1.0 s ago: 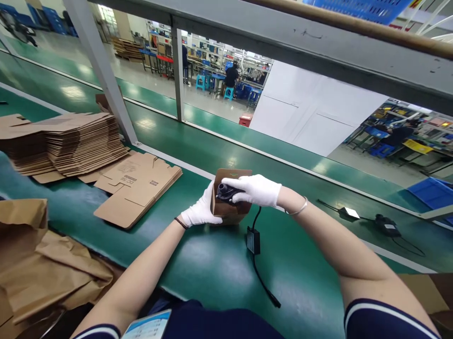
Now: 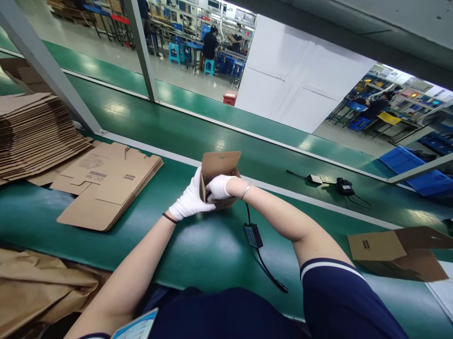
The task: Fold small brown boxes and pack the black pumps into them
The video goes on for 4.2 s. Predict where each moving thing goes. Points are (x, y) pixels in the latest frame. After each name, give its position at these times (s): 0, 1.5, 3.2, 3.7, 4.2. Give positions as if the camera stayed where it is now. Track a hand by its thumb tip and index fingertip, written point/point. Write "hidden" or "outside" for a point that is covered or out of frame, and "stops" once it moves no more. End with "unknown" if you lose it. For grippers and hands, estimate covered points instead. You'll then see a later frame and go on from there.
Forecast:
black pump with cable: hidden (225, 192) (222, 208) stops
small brown cardboard box: (220, 181) (224, 188) (224, 188) (224, 188) (223, 193)
left hand: (215, 205)/(201, 165) (218, 205)/(221, 202) unknown

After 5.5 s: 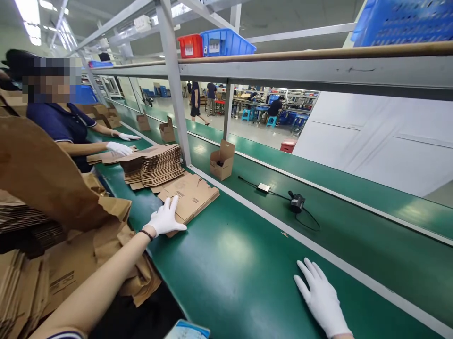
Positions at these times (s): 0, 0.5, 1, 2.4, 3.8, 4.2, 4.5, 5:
small brown cardboard box: (187, 197) (182, 188) (258, 231) (272, 269) (266, 254) (268, 249) (242, 209) (244, 216)
left hand: (184, 226)/(175, 197) (185, 214)/(161, 189) (231, 233)/(218, 204) (261, 216)/(254, 213) (252, 234)/(264, 227) (258, 237)/(259, 240) (224, 199)/(226, 193) (236, 210)/(227, 189)
right hand: (296, 274)/(297, 262) (281, 232)/(289, 225) (294, 216)/(298, 204) (297, 249)/(277, 224) (286, 248)/(275, 237) (289, 246)/(282, 258) (303, 221)/(295, 209) (282, 231)/(280, 220)

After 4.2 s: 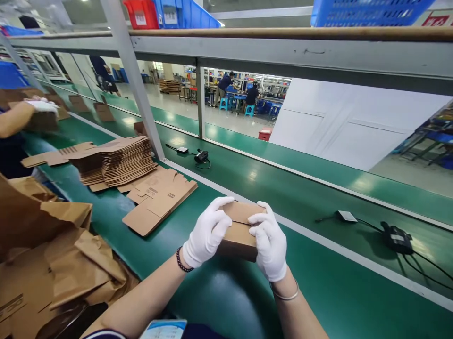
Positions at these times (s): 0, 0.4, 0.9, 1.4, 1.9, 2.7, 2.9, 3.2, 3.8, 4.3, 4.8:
small brown cardboard box: (239, 231) (216, 197) (220, 204) (209, 203) stops
black pump with cable: (398, 239) (398, 239) (398, 239) (398, 239) (398, 239) (313, 219) (295, 230) hidden (188, 228) (192, 301) (115, 268)
left hand: (229, 221)/(232, 224) (195, 189)/(198, 184) (209, 199)/(200, 179) (200, 192)/(202, 185) (192, 195)/(192, 189) (231, 239)/(233, 219) (258, 238)/(260, 233) (254, 225)/(271, 232) (217, 247)/(210, 193) (214, 320)/(229, 288) (217, 251)/(207, 219)
right hand: (259, 226)/(254, 237) (273, 201)/(267, 192) (256, 214)/(255, 204) (270, 186)/(271, 183) (301, 208)/(307, 207) (313, 213)/(311, 228) (300, 231)/(292, 239) (281, 255)/(273, 269) (260, 267)/(251, 263) (216, 241)/(222, 236) (210, 240)/(209, 223)

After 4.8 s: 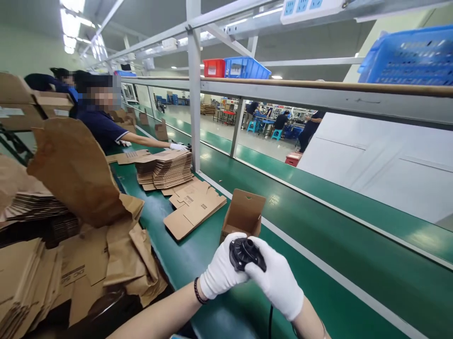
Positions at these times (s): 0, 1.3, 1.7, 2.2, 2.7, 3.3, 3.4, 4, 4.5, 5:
small brown cardboard box: (242, 218) (252, 236) (256, 235) (252, 232) (253, 230) (256, 227) (254, 226) (256, 227) (255, 230) (255, 230)
black pump with cable: (246, 254) (216, 246) (229, 235) (253, 232) (257, 241) (281, 254) (284, 255) (284, 270) (270, 244) (275, 242)
left hand: (251, 270)/(243, 235) (241, 271)/(243, 212) (241, 267)/(238, 212) (246, 255)/(241, 212) (244, 255)/(239, 212) (254, 256)/(254, 250) (253, 254)/(252, 248) (255, 257)/(254, 252) (250, 256)/(253, 247) (248, 236)/(247, 237)
right hand: (248, 257)/(245, 240) (252, 235)/(246, 220) (256, 230)/(247, 223) (244, 245)/(246, 241) (234, 231)/(240, 228) (279, 315)/(290, 326) (291, 305)/(297, 319) (267, 267)/(258, 263) (253, 232)/(254, 228) (254, 234)/(256, 229)

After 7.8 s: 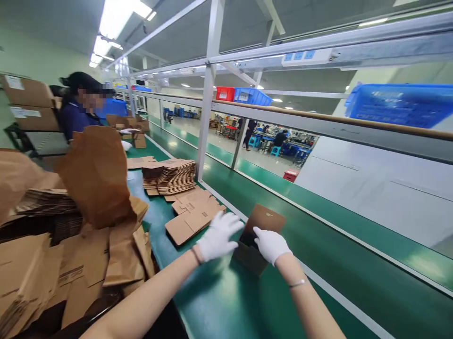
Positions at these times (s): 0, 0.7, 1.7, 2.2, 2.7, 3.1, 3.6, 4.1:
small brown cardboard box: hidden (292, 218) (254, 177) stops
black pump with cable: hidden (287, 221) (289, 203) hidden hidden hidden hidden hidden
small brown cardboard box: (194, 214) (197, 208) (242, 247) (262, 260) (255, 258) (269, 248) (268, 251) (267, 247)
left hand: (234, 241)/(238, 227) (189, 227)/(175, 203) (233, 220)/(238, 219) (252, 230)/(246, 224) (251, 235)/(240, 229) (261, 242)/(267, 229) (262, 245)/(256, 242) (255, 235)/(262, 239)

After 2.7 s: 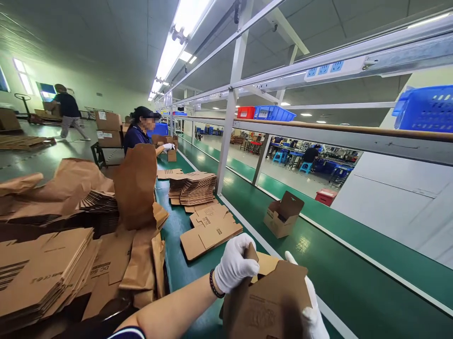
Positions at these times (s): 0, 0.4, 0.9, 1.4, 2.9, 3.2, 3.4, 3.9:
small brown cardboard box: (268, 299) (286, 290) (285, 293) (288, 286) (269, 249) (259, 253) (256, 265) (251, 267)
left hand: (259, 269)/(250, 256) (270, 280)/(282, 263) (274, 285)/(268, 278) (267, 269)/(277, 276) unknown
right hand: (302, 301)/(284, 263) (303, 303)/(302, 278) (305, 303)/(299, 294) (310, 304)/(300, 299) (301, 278)/(305, 278) (296, 286)/(301, 298) (290, 301)/(294, 308) (289, 296)/(283, 301)

